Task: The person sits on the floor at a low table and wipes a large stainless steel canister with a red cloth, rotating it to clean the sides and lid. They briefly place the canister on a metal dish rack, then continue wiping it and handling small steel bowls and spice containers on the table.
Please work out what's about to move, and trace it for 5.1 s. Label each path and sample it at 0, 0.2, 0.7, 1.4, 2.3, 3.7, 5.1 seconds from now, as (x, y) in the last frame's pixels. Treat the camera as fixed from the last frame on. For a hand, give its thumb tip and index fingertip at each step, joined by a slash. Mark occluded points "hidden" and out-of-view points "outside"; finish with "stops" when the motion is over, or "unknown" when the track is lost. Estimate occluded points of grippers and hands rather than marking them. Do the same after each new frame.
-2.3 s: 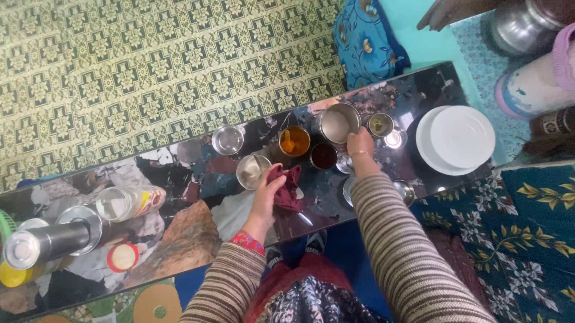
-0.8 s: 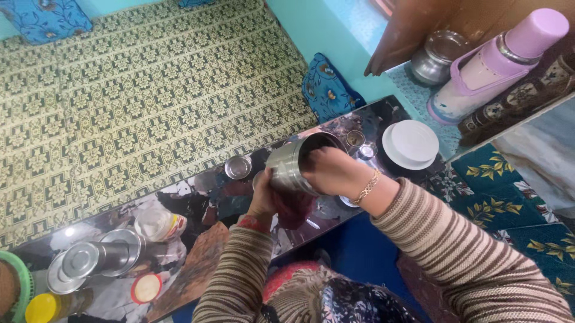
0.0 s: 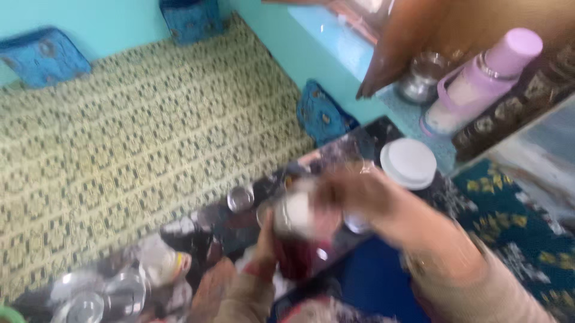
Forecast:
large stainless steel canister: (301, 214) (307, 219) (294, 211) (298, 215) (315, 218) (319, 223) (319, 223)
round steel canister lid: (357, 222) (357, 222) (357, 222) (357, 222) (357, 222) (361, 229) (407, 213)
dark red cloth: (295, 255) (299, 262) (299, 259) (302, 259) (311, 260) (304, 265) (449, 204)
left hand: (267, 214)/(292, 208) (267, 216)/(290, 212) (261, 220)/(287, 214) (265, 221)/(283, 219) (284, 227)/(298, 223) (297, 233)/(302, 232) (371, 197)/(411, 176)
right hand: (332, 196)/(318, 192) (337, 228)/(309, 213) (383, 194)/(373, 185) (350, 254)/(349, 245) (350, 219)/(332, 220) (350, 251)/(350, 238) (461, 204)/(437, 188)

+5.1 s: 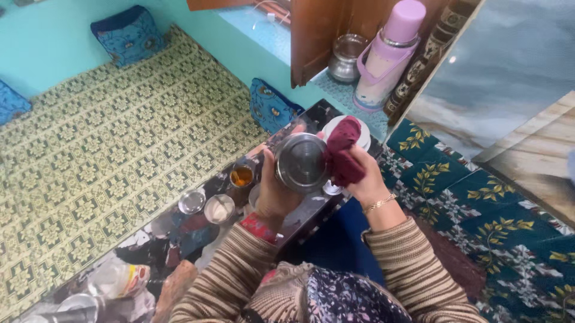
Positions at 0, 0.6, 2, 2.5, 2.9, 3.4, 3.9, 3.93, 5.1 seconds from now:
round steel canister lid: (302, 162) (312, 158) hidden (330, 193) (294, 206) (262, 201) (231, 196) (229, 196) (224, 192)
dark red cloth: (343, 151) (308, 193) (317, 213) (344, 183) (298, 191) (234, 208) (223, 212) (222, 210) (208, 207)
left hand: (260, 151)/(299, 131) (281, 163)/(312, 138) (331, 205)/(321, 173) (329, 228)/(334, 180) (306, 221)/(300, 180) (259, 210)/(265, 191) (228, 217)/(217, 176) (227, 217)/(218, 176) (201, 199)/(225, 184)
right hand: (351, 148)/(334, 140) (314, 194)/(303, 166) (328, 199)/(326, 190) (341, 162)/(327, 160) (306, 185)/(300, 180) (245, 207)/(242, 189) (237, 200)/(223, 182) (236, 202)/(221, 183) (217, 224)/(212, 194)

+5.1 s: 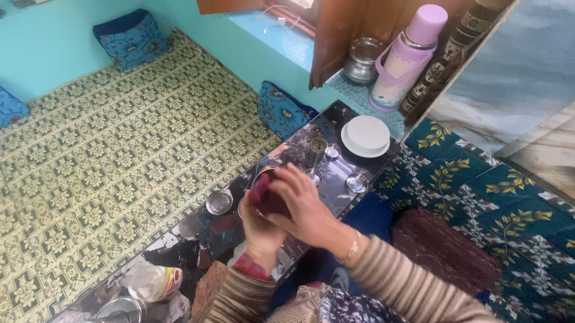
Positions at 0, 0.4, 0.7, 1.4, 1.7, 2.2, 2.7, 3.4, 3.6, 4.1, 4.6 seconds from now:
large stainless steel canister: (298, 192) (298, 192) (298, 192) (298, 192) (298, 192) (298, 192) (298, 192) (295, 194) (301, 183) (305, 146) (261, 140)
round steel canister lid: (266, 184) (277, 196) (277, 192) (283, 190) (284, 192) (296, 195) (294, 197) (292, 201) (299, 191) (306, 141) (257, 124)
dark red cloth: (267, 196) (279, 196) (287, 185) (284, 209) (289, 210) (336, 210) (338, 212) (335, 224) (332, 220) (330, 202) (313, 166)
left hand: (247, 191)/(269, 176) (257, 189)/(278, 179) (270, 185)/(277, 170) (266, 182)/(284, 170) (273, 188)/(283, 183) (308, 208)/(293, 181) (308, 211)/(298, 181) (301, 217)/(297, 185) (310, 212)/(304, 177) (311, 175)/(283, 124) (254, 160)/(238, 123)
right hand: (275, 213)/(271, 183) (292, 206)/(279, 189) (290, 198)/(281, 187) (285, 223)/(285, 206) (291, 225)/(290, 208) (335, 213)/(341, 203) (338, 216)/(339, 207) (332, 220)/(334, 209) (334, 215)/(335, 207) (331, 177)/(317, 175) (327, 148)/(317, 148)

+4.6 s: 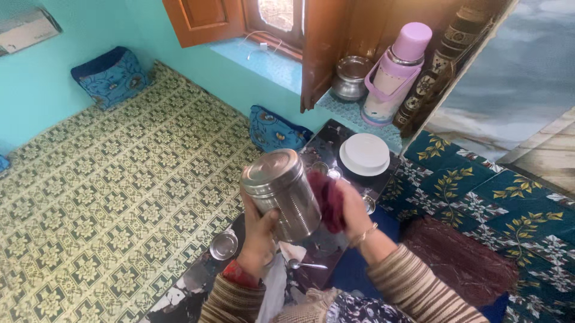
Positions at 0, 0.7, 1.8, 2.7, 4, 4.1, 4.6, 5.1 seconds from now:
large stainless steel canister: (285, 197) (272, 191) (265, 155) (285, 162) (305, 166) (305, 166) (367, 201) (424, 196)
round steel canister lid: (271, 171) (258, 156) (249, 136) (276, 145) (279, 142) (282, 143) (344, 153) (372, 149)
dark red cloth: (327, 199) (308, 172) (296, 161) (293, 160) (335, 185) (333, 174) (389, 214) (447, 238)
left hand: (276, 213)/(249, 170) (249, 201)/(250, 160) (258, 187)/(261, 152) (276, 195)/(281, 162) (291, 187)/(277, 157) (291, 188)/(281, 157) (336, 205)/(326, 164) (369, 198)/(368, 168)
right hand: (339, 180)/(328, 180) (290, 159)/(278, 133) (287, 191)/(309, 145) (284, 205)/(299, 152) (323, 187)/(337, 151) (315, 207)/(341, 158) (389, 170)/(364, 158) (428, 235)/(453, 183)

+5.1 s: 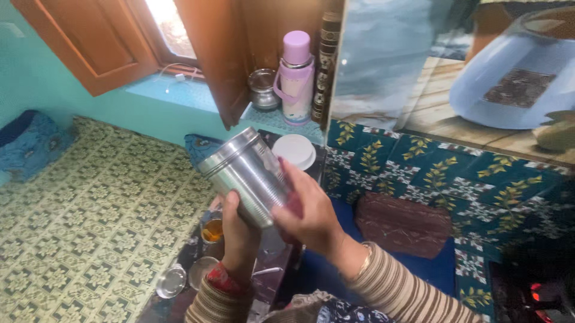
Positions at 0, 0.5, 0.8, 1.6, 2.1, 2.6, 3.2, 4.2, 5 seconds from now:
large stainless steel canister: (249, 179) (311, 184) (331, 191) (334, 198) (319, 193) (331, 200) (336, 206) (326, 188) (336, 188)
round steel canister lid: (229, 152) (292, 161) (316, 165) (326, 175) (309, 173) (315, 171) (319, 174) (318, 167) (324, 167)
dark red cloth: (291, 206) (364, 199) (379, 205) (357, 196) (353, 202) (376, 224) (387, 191) (364, 187) (383, 191)
left hand: (232, 193)/(237, 168) (311, 199)/(289, 169) (329, 205)/(313, 173) (343, 218)/(325, 176) (327, 212)/(296, 184) (325, 212)/(301, 176) (330, 217)/(306, 185) (334, 209)/(311, 176) (347, 211)/(317, 176)
right hand: (276, 208)/(285, 161) (350, 202)/(350, 166) (368, 209)/(366, 171) (351, 226)/(364, 165) (345, 229)/(347, 166) (367, 197)/(335, 185) (375, 172)/(373, 164) (353, 227)/(366, 174) (373, 214)/(379, 172)

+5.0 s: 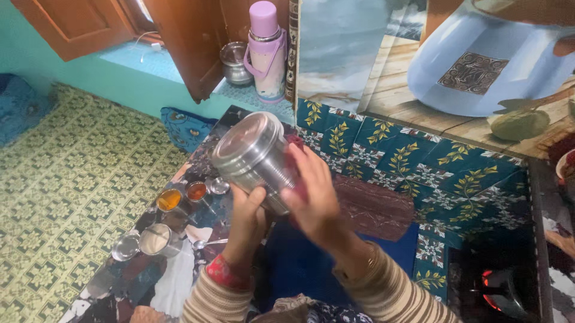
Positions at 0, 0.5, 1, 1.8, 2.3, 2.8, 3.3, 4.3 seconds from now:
large stainless steel canister: (259, 165) (267, 185) (245, 172) (246, 175) (261, 172) (260, 178) (241, 171) (262, 168)
round steel canister lid: (247, 143) (255, 155) (244, 154) (236, 154) (254, 141) (249, 144) (232, 148) (253, 136)
dark red cloth: (297, 170) (314, 195) (254, 181) (273, 186) (297, 195) (303, 198) (272, 175) (290, 166)
left hand: (261, 188)/(245, 152) (251, 203)/(263, 164) (253, 199)/(261, 166) (233, 195)/(254, 164) (244, 179)/(249, 165) (240, 198)/(252, 163) (236, 193)/(240, 164) (248, 186)/(255, 151)
right hand: (285, 193)/(295, 151) (300, 156)/(282, 150) (264, 195)/(267, 146) (256, 210)/(277, 156) (288, 175)/(283, 151) (291, 178)/(275, 153) (253, 210)/(268, 159) (264, 183)/(280, 120)

